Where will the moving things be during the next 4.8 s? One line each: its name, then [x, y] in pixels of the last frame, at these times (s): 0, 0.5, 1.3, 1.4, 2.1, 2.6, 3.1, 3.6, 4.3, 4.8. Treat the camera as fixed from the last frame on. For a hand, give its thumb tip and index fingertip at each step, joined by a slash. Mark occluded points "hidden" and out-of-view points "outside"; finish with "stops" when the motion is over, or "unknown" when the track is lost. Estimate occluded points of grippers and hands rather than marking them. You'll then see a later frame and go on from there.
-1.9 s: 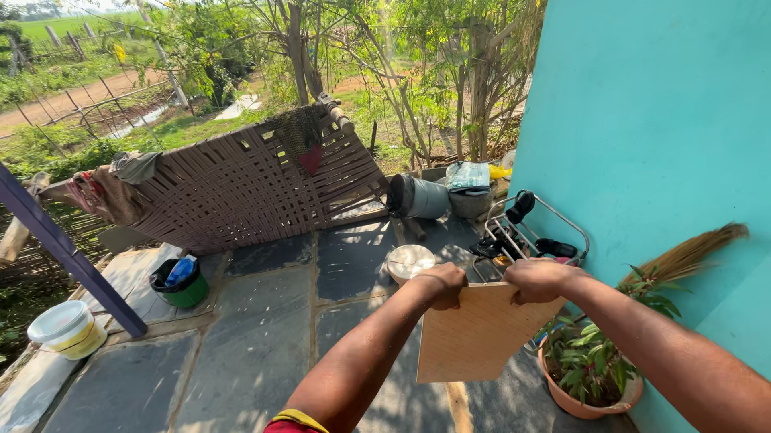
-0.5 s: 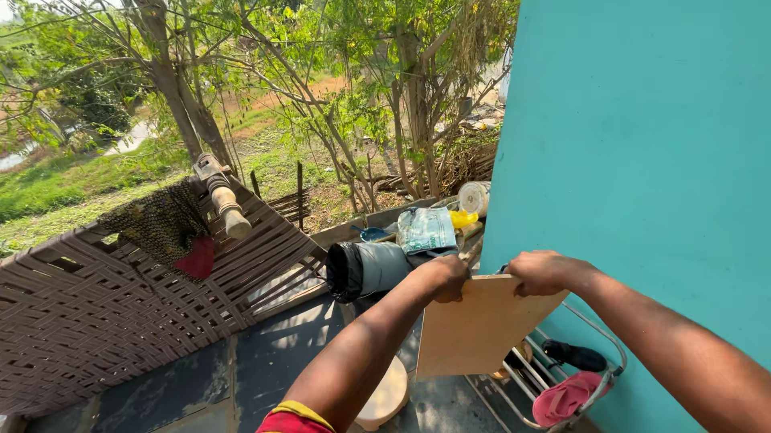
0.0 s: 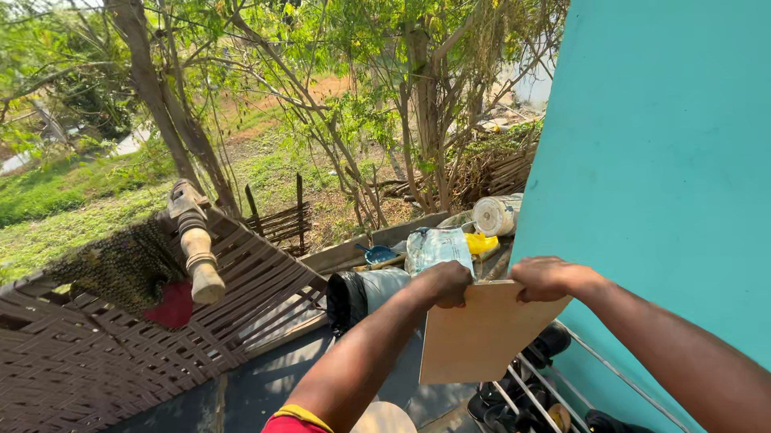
wide beige tile: [484, 331] [455, 246] [463, 186] [466, 183] [475, 163] [500, 177] [504, 212] [509, 217] [517, 248] [529, 261]
left hand: [461, 309]/[458, 293] [442, 238]/[440, 228] [458, 178]/[459, 167] [459, 180]/[455, 175] [470, 159]/[467, 161] [496, 177]/[494, 178] [504, 213]/[501, 213] [510, 218]/[510, 220] [510, 256]/[506, 258] [518, 280]/[519, 277]
right hand: [522, 305]/[515, 294] [484, 230]/[479, 224] [488, 171]/[486, 165] [491, 169]/[491, 165] [499, 157]/[499, 157] [513, 175]/[512, 178] [510, 214]/[512, 217] [516, 220]/[516, 222] [510, 256]/[511, 259] [517, 275]/[518, 277]

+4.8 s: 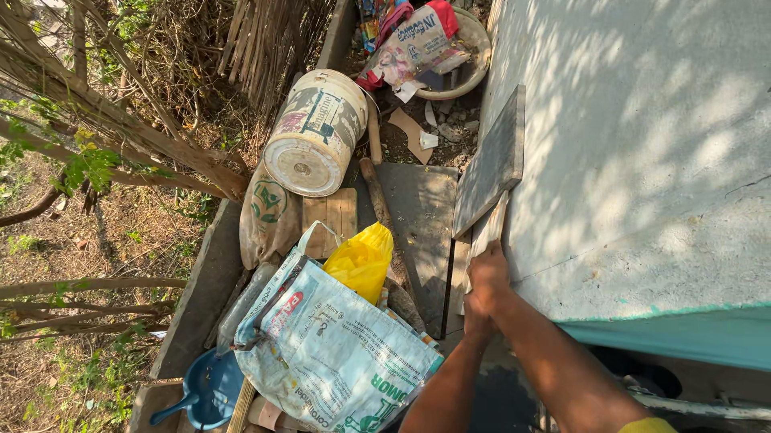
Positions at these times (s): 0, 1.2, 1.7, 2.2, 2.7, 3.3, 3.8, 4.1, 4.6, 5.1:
wide beige tile: [487, 244] [492, 263] [492, 263] hidden hidden hidden hidden hidden hidden hidden
left hand: [509, 301]/[499, 288] [447, 284]/[435, 269] [411, 212]/[394, 186] outside unknown
right hand: [485, 280]/[486, 278] [460, 257]/[459, 237] [437, 186]/[422, 149] outside unknown

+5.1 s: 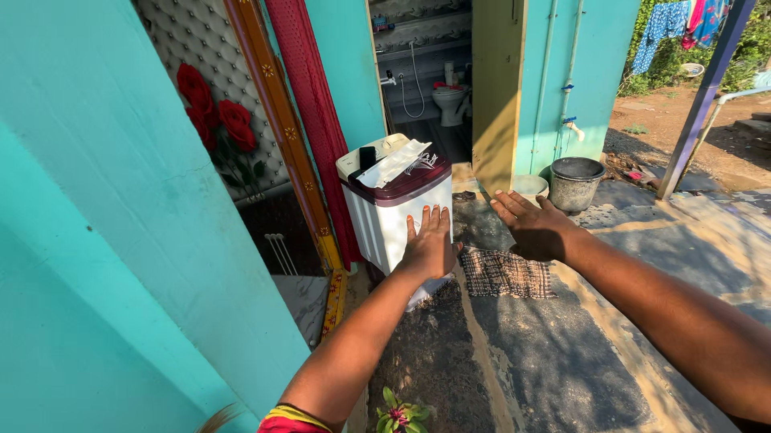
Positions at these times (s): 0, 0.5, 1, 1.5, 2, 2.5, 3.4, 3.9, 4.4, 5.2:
left hand: [442, 252]/[441, 206] [493, 174]/[471, 148] [473, 155]/[456, 132] [460, 125]/[449, 106] [471, 101]/[460, 86] [456, 95]/[445, 83] [419, 85]/[408, 75] [414, 79]/[405, 70] [410, 70]/[403, 62] [408, 62]/[402, 54]
right hand: [513, 250]/[496, 201] [517, 177]/[508, 142] [490, 156]/[480, 130] [477, 126]/[469, 107] [489, 101]/[478, 86] [469, 92]/[459, 80] [429, 78]/[419, 70] [421, 75]/[413, 68] [416, 69]/[409, 63] [413, 60]/[407, 52]

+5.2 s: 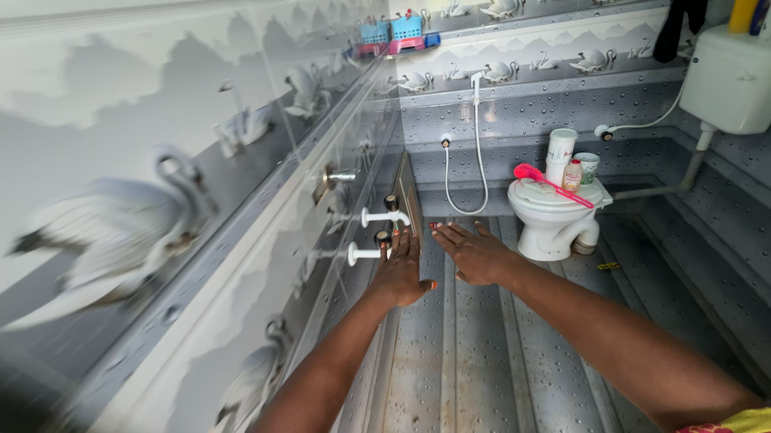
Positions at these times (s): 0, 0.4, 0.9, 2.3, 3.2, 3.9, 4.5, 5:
left hand: [436, 286]/[414, 235] [480, 213]/[460, 179] [507, 151]/[488, 121] [409, 154]/[396, 136] [408, 202]/[400, 189] [404, 213]/[393, 202] [401, 223]/[394, 212] [401, 222]/[395, 212]
right hand: [460, 276]/[436, 232] [510, 206]/[491, 174] [548, 140]/[531, 112] [428, 122]/[412, 111] [436, 190]/[424, 185] [423, 202]/[411, 196] [416, 200]/[409, 199] [420, 206]/[417, 208]

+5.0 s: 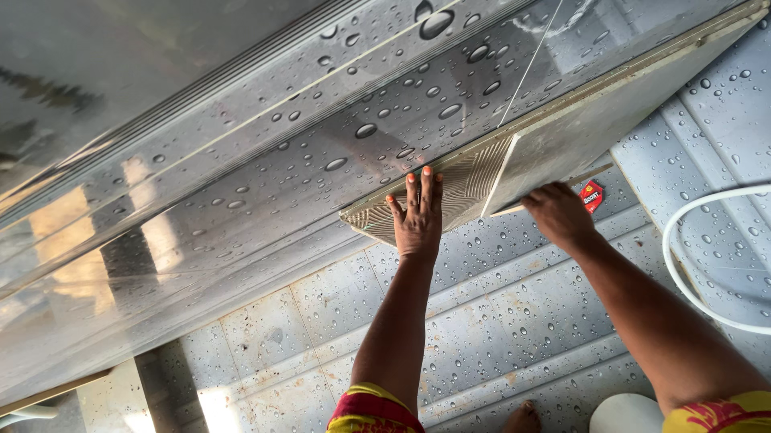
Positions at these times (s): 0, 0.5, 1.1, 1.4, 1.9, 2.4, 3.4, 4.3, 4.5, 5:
narrow tan ribbed tile: [548, 192] [477, 248] [462, 261] [463, 267] [462, 260] [456, 274] outside outside outside outside
left hand: [426, 206]/[438, 175] [418, 219]/[437, 177] [435, 278]/[436, 270] [440, 287]/[442, 287] [430, 290]/[431, 287] [428, 330]/[401, 298] outside outside outside outside
right hand: [536, 203]/[526, 196] [453, 273]/[448, 267] [480, 260]/[479, 260] [485, 276]/[481, 274] [487, 269]/[481, 269] [497, 290]/[482, 296] outside outside outside outside

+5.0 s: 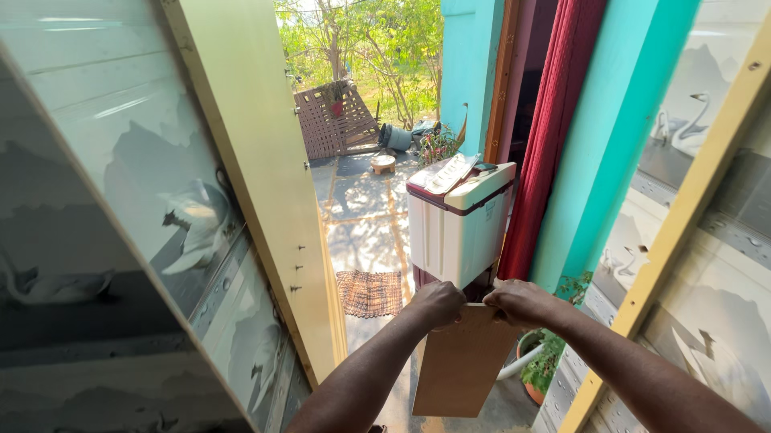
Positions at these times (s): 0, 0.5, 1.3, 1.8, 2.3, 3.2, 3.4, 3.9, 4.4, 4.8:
narrow tan ribbed tile: [465, 361] [434, 276] [420, 200] [395, 185] [384, 172] [379, 173] [375, 166] [368, 145] [370, 133] [368, 125]
left hand: [460, 320]/[457, 312] [428, 250]/[427, 246] [410, 180]/[409, 178] [388, 166]/[386, 164] [377, 153]/[378, 152] [374, 157]/[374, 157] [369, 152]/[370, 151] [365, 134]/[365, 134] [366, 124]/[366, 124] [367, 116]/[367, 115]
right hand: [498, 320]/[492, 311] [456, 244]/[454, 240] [434, 171]/[433, 170] [409, 159]/[407, 157] [397, 150]/[395, 147] [389, 154]/[387, 153] [384, 149]/[383, 147] [377, 132]/[374, 129] [378, 121]/[377, 120] [377, 113]/[375, 112]

